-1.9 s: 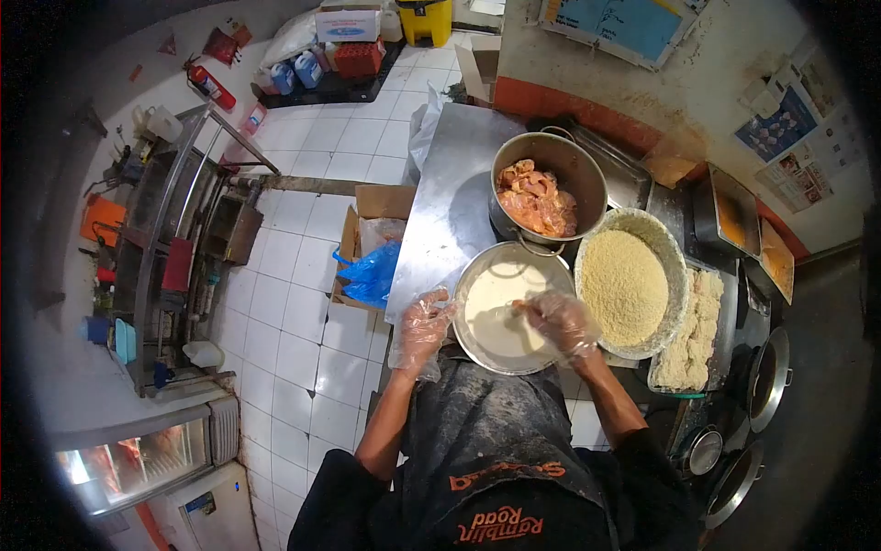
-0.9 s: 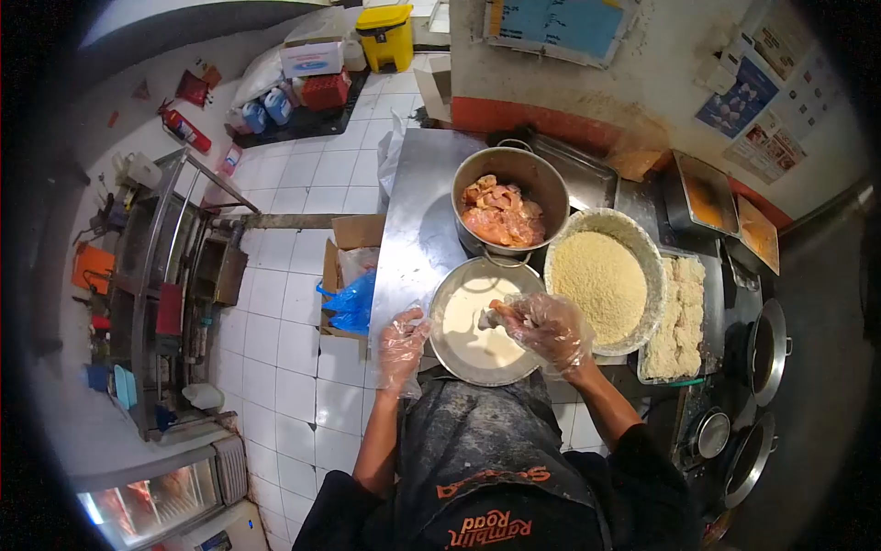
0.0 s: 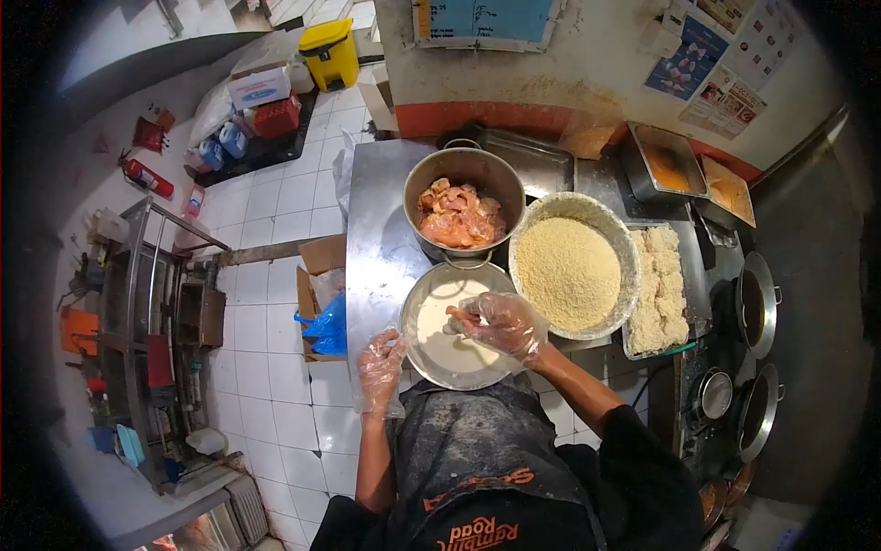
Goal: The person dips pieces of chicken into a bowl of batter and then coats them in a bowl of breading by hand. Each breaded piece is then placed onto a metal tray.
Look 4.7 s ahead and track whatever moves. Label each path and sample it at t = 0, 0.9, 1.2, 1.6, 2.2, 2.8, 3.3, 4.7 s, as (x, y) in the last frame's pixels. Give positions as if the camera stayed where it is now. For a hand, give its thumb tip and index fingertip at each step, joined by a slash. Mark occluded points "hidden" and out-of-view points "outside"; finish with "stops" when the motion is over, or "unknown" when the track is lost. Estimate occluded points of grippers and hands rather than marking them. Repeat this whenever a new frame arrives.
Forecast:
chicken piece: (457, 320) (566, 277) (566, 277) hidden hidden hidden (547, 269) (574, 251)
left hand: (402, 341)/(394, 331) (513, 308)/(503, 298) (551, 291)/(539, 273) (535, 297)/(517, 282) (523, 301)/(505, 286) (507, 306)/(488, 294) (519, 305)/(501, 291) (601, 290)/(578, 278)
right hand: (459, 320)/(465, 316) (619, 308)/(618, 294) (597, 259)/(601, 260) (585, 253)/(592, 247) (571, 247)/(564, 242) (523, 268)/(519, 256) (547, 276)/(533, 262) (603, 273)/(595, 284)

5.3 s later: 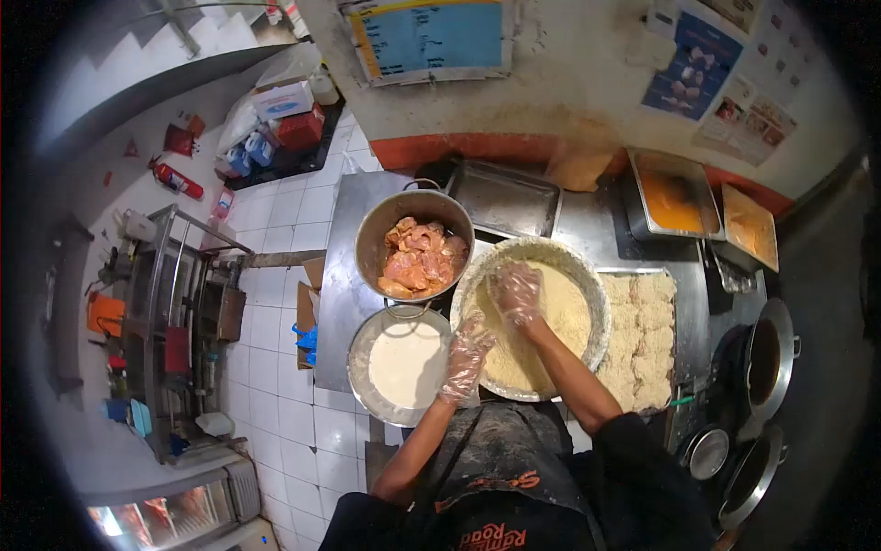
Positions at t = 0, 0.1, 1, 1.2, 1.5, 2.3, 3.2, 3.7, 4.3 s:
chicken piece: hidden hidden (530, 318) (540, 314) (526, 327) (600, 309) (668, 306) hidden hidden
left hand: (491, 339)/(478, 313) (494, 344)/(481, 319) (496, 351)/(494, 330) (514, 327)/(514, 310) (515, 318)/(513, 304) (500, 328)/(497, 319) (506, 354)/(503, 331) (438, 372)/(453, 347) (374, 347)/(378, 320)
right hand: (496, 274)/(502, 270) (492, 271)/(491, 267) (536, 304)/(533, 288) (544, 306)/(537, 289) (553, 322)/(557, 290) (613, 299)/(601, 287) (665, 295)/(667, 288) (414, 268)/(416, 257) (405, 253)/(412, 245)

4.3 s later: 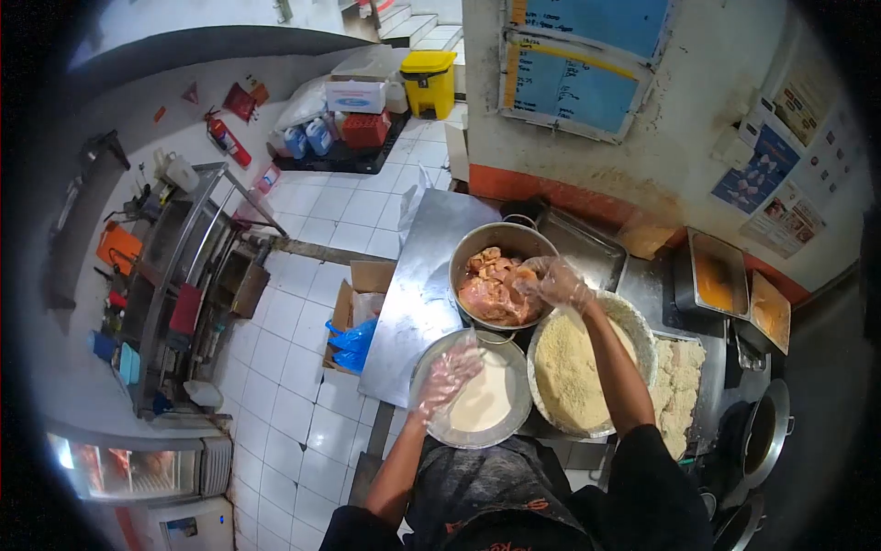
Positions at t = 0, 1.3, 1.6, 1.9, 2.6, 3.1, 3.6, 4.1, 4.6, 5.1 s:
chicken piece: (523, 280) (470, 379) (474, 379) (471, 386) (473, 389) (484, 389) (478, 389) (476, 387) (468, 387) (467, 379)
left hand: (467, 366)/(469, 340) (462, 365)/(466, 350) (462, 378)/(468, 372) (463, 383)/(466, 377) (453, 370)/(456, 371) (477, 403)/(483, 392) (449, 382)/(449, 366) (431, 379)/(428, 364) (428, 383)/(424, 368) (425, 387)/(421, 373)
right hand: (516, 282)/(519, 276) (474, 382)/(475, 372) (486, 380)/(492, 373) (484, 385)/(489, 377) (496, 380)/(502, 374) (503, 380)/(495, 384) (494, 376)/(498, 378) (475, 401)/(478, 398) (476, 387)/(481, 376) (481, 382)/(483, 368)

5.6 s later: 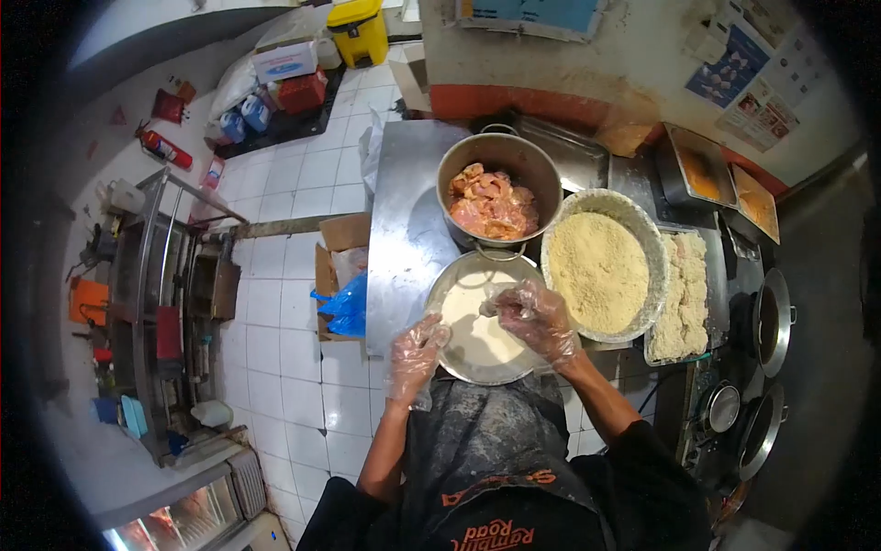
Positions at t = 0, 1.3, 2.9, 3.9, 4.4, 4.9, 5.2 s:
chicken piece: (491, 306) (616, 274) hidden hidden (599, 281) (604, 260) (590, 262)
left hand: (443, 329)/(437, 314) (507, 317)/(500, 304) (575, 297)/(567, 272) (592, 282)/(570, 269) (607, 295)/(593, 277) (610, 267)/(608, 250) (599, 304)/(582, 285)
right hand: (505, 308)/(505, 292) (646, 306)/(647, 287) (629, 240)/(623, 239) (580, 234)/(574, 231) (623, 278)/(605, 268) (633, 271)/(620, 241) (623, 296)/(626, 271)

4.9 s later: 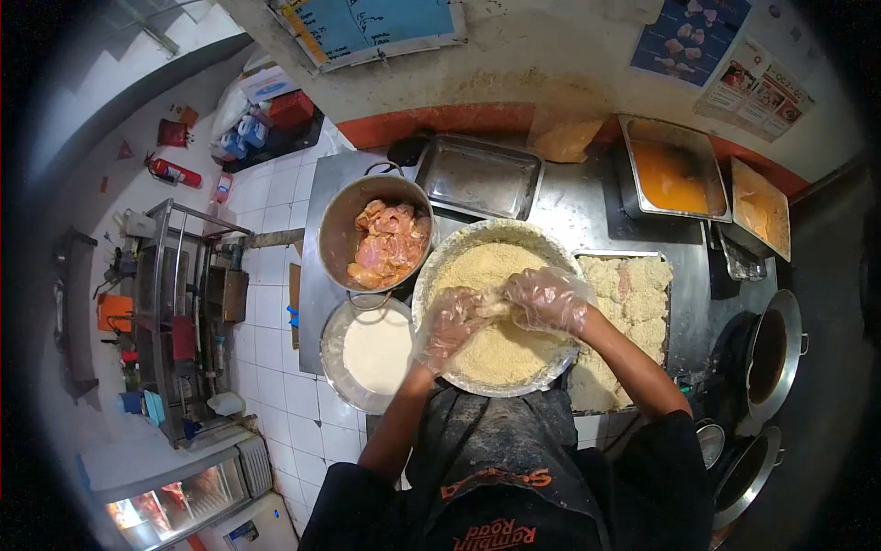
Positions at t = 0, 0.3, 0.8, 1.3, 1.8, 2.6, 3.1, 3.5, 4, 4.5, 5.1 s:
chicken piece: (493, 304) (482, 303) (486, 308) (491, 312) (495, 316) (492, 314) (638, 306) (631, 303) hidden hidden hidden
chicken piece: hidden hidden hidden hidden hidden hidden hidden hidden hidden (409, 257) (309, 262)
left hand: (482, 319)/(484, 298) (485, 352)/(471, 329) (477, 324)/(460, 305) (446, 319)/(438, 306) (489, 295)/(471, 280) (466, 323)/(460, 302) (471, 338)/(466, 318) (474, 338)/(466, 318) (483, 353)/(469, 323) (351, 386)/(346, 366) (319, 336)/(329, 307)
right hand: (520, 321)/(503, 287) (520, 344)/(540, 310) (498, 285)/(508, 283) (442, 283)/(448, 276) (568, 238)/(552, 238) (523, 309)/(514, 293) (648, 300)/(655, 287) (634, 307)/(647, 290) (476, 257)/(475, 238) (394, 242)/(397, 243) (315, 264)/(330, 257)

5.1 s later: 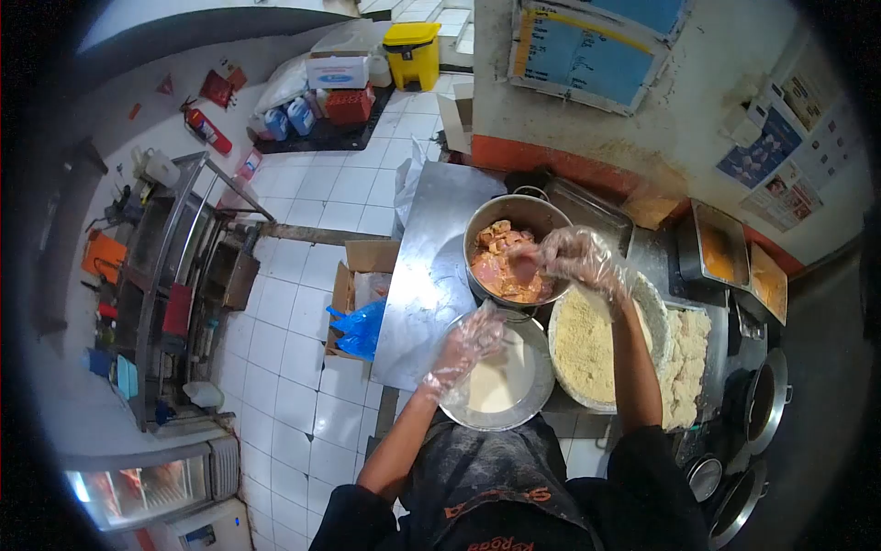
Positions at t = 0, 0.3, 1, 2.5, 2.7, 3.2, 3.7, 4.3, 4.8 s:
chicken piece: (524, 259) (497, 328) (481, 361) (502, 363) (506, 358) (497, 367) (497, 365) stops
left hand: (484, 340)/(489, 312) (497, 328)/(492, 308) (485, 358)/(484, 344) (467, 355)/(466, 351) (451, 353)/(446, 343) (437, 364)/(432, 355) (440, 366)/(435, 357) (437, 371)/(433, 360) (443, 374)/(440, 361)
right hand: (544, 262)/(548, 260) (512, 339)/(523, 327) (496, 356)/(493, 351) (511, 352)/(514, 361) (505, 360)/(507, 360) (499, 365)/(501, 360) (502, 363)/(509, 361) stops

